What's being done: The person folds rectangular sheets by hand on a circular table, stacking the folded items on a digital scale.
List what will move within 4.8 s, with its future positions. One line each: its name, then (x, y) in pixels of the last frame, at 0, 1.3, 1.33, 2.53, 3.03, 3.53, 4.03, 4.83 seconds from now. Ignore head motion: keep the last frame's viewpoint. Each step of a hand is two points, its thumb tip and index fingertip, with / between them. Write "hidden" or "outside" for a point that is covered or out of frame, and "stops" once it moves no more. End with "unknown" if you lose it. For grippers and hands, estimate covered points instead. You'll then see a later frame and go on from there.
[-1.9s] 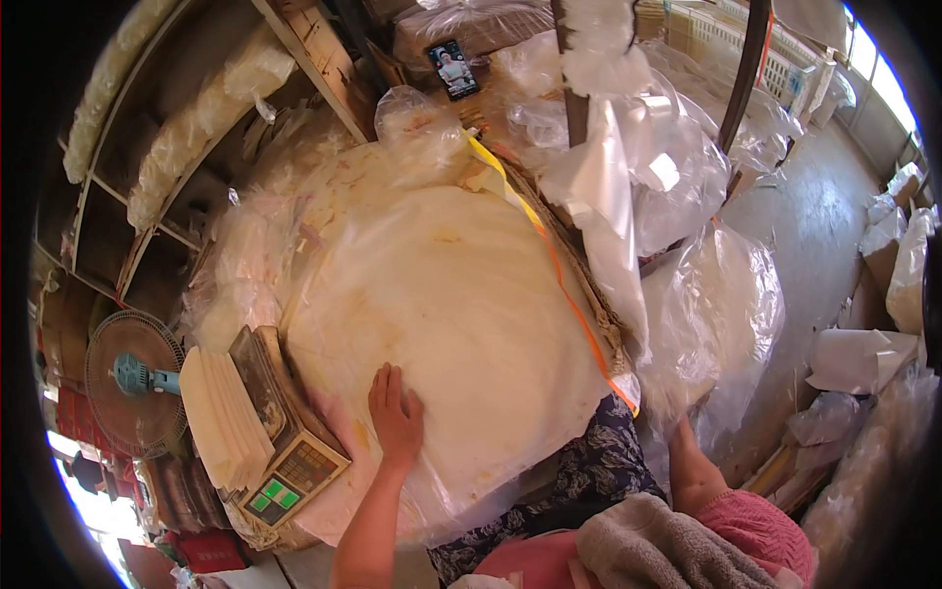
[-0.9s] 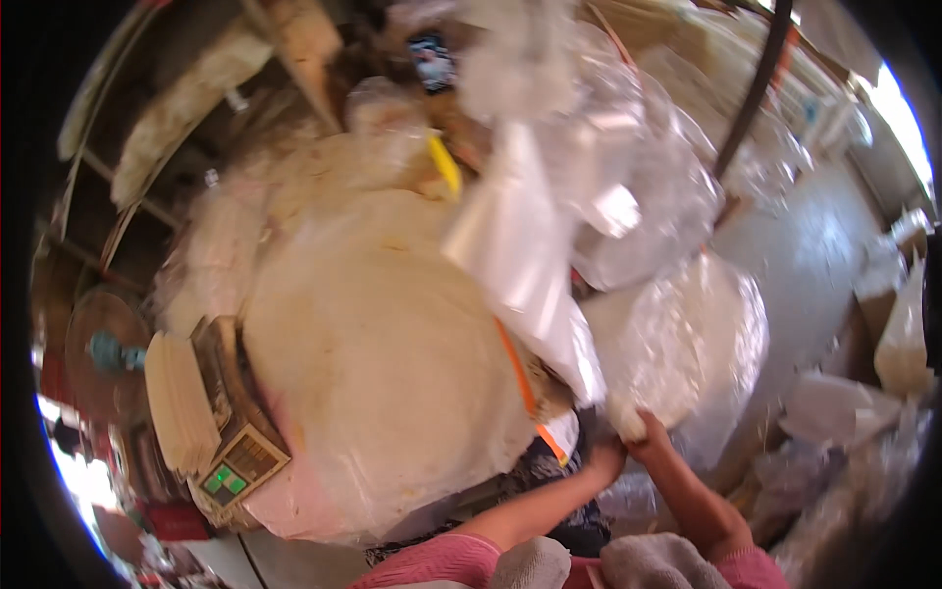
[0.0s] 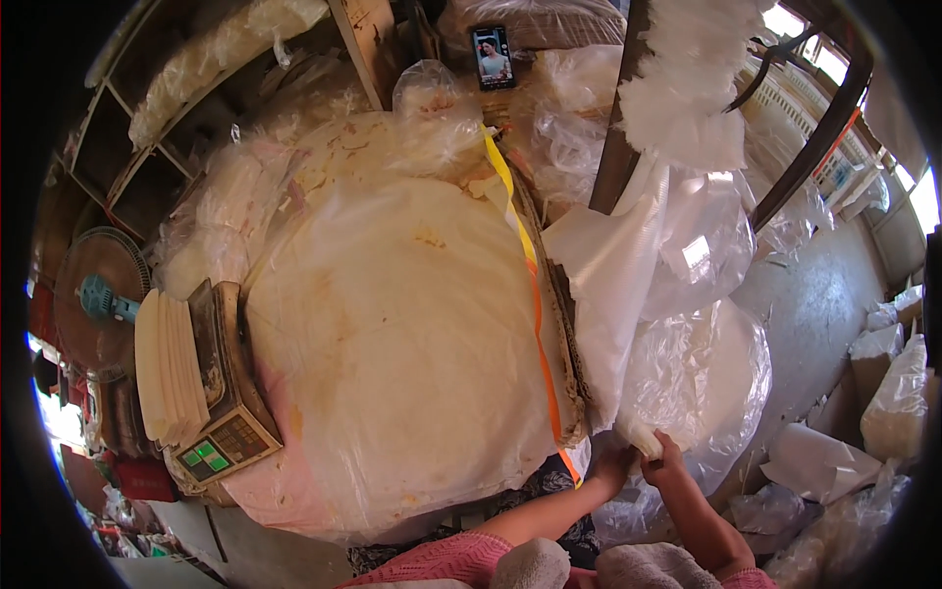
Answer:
large clear plastic bag: (699, 386) (683, 471) (683, 471) (683, 471) (675, 418) (672, 403) (679, 390) (681, 395)
thick stack of large cream sheets: (677, 386) (719, 542) (722, 549) (376, 377) (389, 377) stops
left hand: (631, 458)/(635, 448) (623, 505)/(638, 485) (625, 519)/(642, 503) (388, 397)/(374, 350) (383, 400)/(373, 357) (371, 406)/(363, 366) stops
right hand: (660, 429)/(649, 433) (864, 509)/(838, 528) unknown

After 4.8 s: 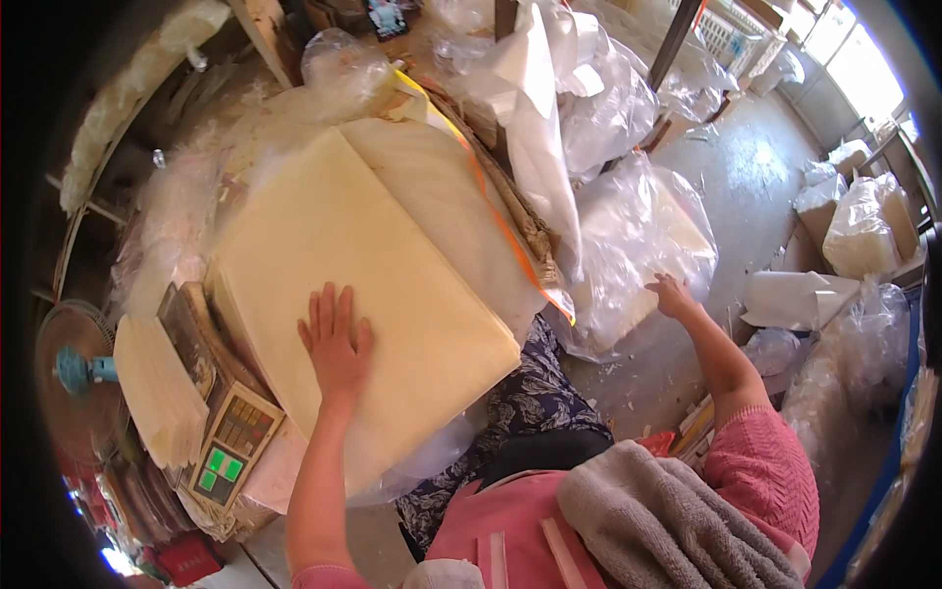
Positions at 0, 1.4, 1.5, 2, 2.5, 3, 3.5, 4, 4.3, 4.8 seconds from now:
left hand: (362, 322)/(345, 289) (346, 437)/(307, 409) (324, 448)/(282, 419) unknown
right hand: (666, 299)/(648, 289) (503, 312)/(491, 260) (473, 320)/(456, 225) unknown

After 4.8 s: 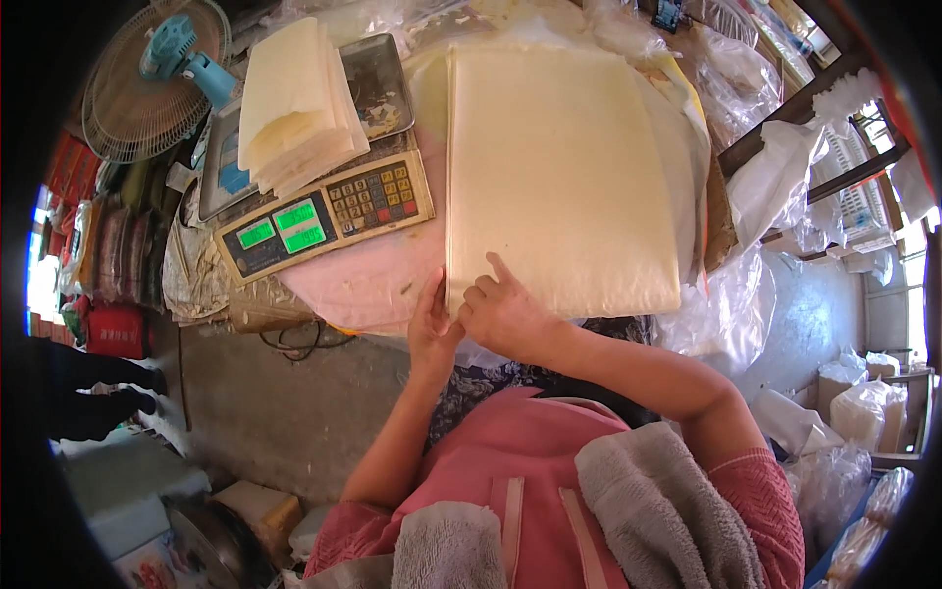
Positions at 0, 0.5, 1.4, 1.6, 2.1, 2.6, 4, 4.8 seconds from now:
thin cream sheet: (555, 177) (558, 174) (583, 193) (587, 210) (573, 169) (568, 169) (548, 198) (544, 183)
left hand: (467, 320)/(441, 270) (510, 280)/(520, 253) (487, 241)/(506, 222) (464, 255)/(468, 247) (526, 215)/(514, 167) (524, 235)/(535, 186) (524, 256)/(518, 197) (528, 187)/(505, 147)
right hand: (478, 319)/(477, 316) (535, 298)/(539, 220) (610, 321)/(594, 291) (732, 303)/(715, 264) (654, 216)/(661, 201) (617, 231)/(617, 197) (592, 232)/(614, 160) (594, 194)/(596, 159)

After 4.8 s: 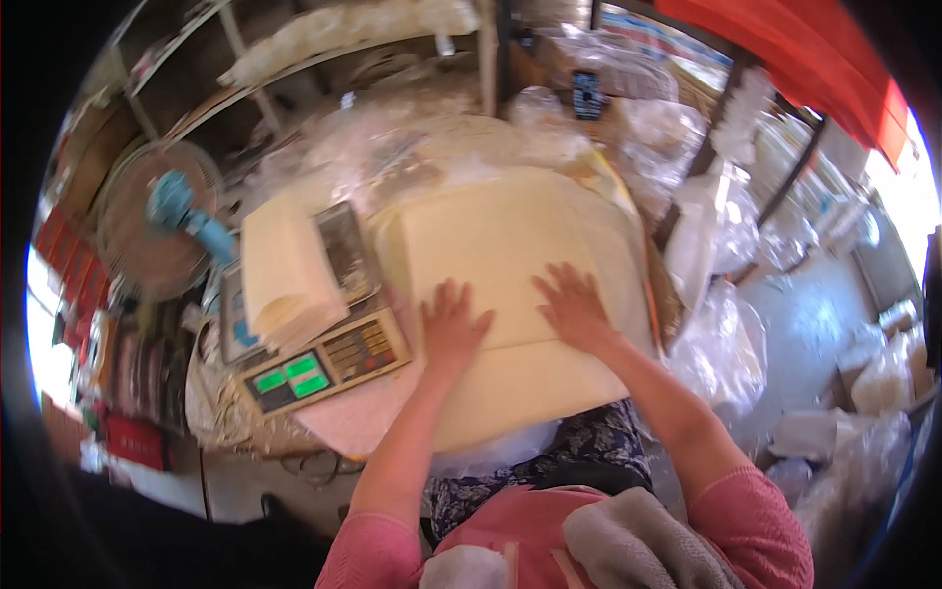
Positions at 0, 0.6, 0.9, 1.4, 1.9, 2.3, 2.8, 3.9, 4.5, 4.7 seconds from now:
thin cream sheet: (503, 309) (291, 227) (278, 244) (290, 264) (285, 266) (280, 268) (281, 258) stops
thin cream sheet: hidden hidden hidden hidden hidden hidden (507, 311) (516, 299) (515, 277) (501, 234)
left hand: (489, 317)/(464, 286) (287, 281)/(251, 237) (260, 276)/(249, 253) (308, 254)/(285, 238) unknown
right hand: (545, 309)/(541, 278) (530, 376)/(526, 347) (531, 377)/(525, 349) (466, 378)/(453, 313) outside (450, 490)/(403, 460) (487, 427)/(486, 420) (482, 392)/(494, 388) (551, 344)/(526, 331) (588, 260)/(556, 226)

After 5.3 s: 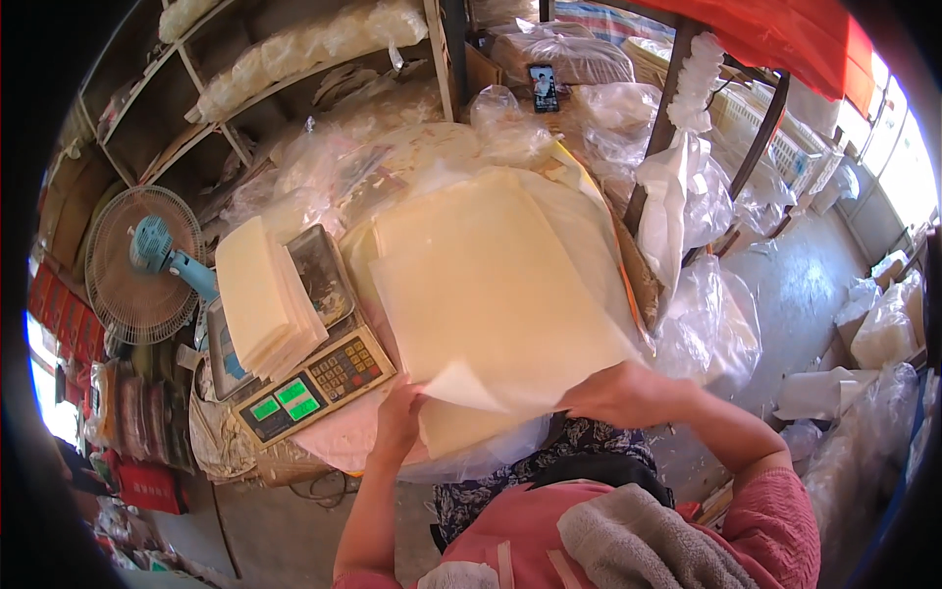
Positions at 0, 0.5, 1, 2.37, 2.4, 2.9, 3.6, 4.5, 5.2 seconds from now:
thin cream sheet: (500, 324) (491, 303) (490, 308) (494, 334) (491, 333) (484, 319) (481, 313) (499, 324) (484, 313)
left hand: (428, 396)/(430, 391) (391, 361)/(393, 365) (492, 387)/(477, 347) (442, 404)/(436, 379) (442, 413)/(444, 392) (445, 367)/(417, 335) (496, 382)/(465, 333) (463, 384)/(465, 343) (439, 337)/(415, 312)
right hand: (582, 416)/(564, 405) (592, 334)/(589, 328) (597, 331)/(603, 287) (568, 379)/(547, 362) (569, 379)/(551, 361) (547, 333)/(557, 323) (542, 331)/(554, 301) (573, 360)/(555, 326) (551, 296)/(568, 300)

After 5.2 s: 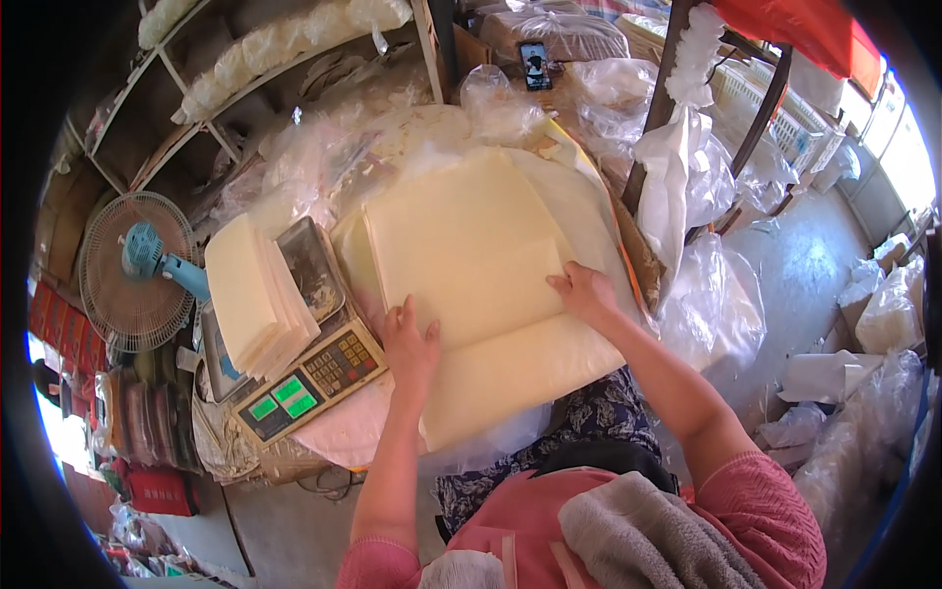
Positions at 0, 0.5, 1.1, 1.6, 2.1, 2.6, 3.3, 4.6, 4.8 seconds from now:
thin cream sheet: (483, 297) (484, 293) (484, 297) (483, 294) (490, 314) (426, 309) (238, 293) stops
thin cream sheet: hidden hidden hidden hidden hidden hidden (469, 308) (434, 198) (471, 235)
left hand: (436, 324)/(412, 299) (467, 316)/(442, 284) unknown
right hand: (551, 278)/(568, 283) (542, 283)/(554, 252) (515, 306)/(515, 265) (535, 291)/(544, 252) (539, 335)/(544, 341) (477, 337)/(474, 307) (496, 360)/(486, 350) (524, 245)/(489, 218) (526, 304)/(499, 273)

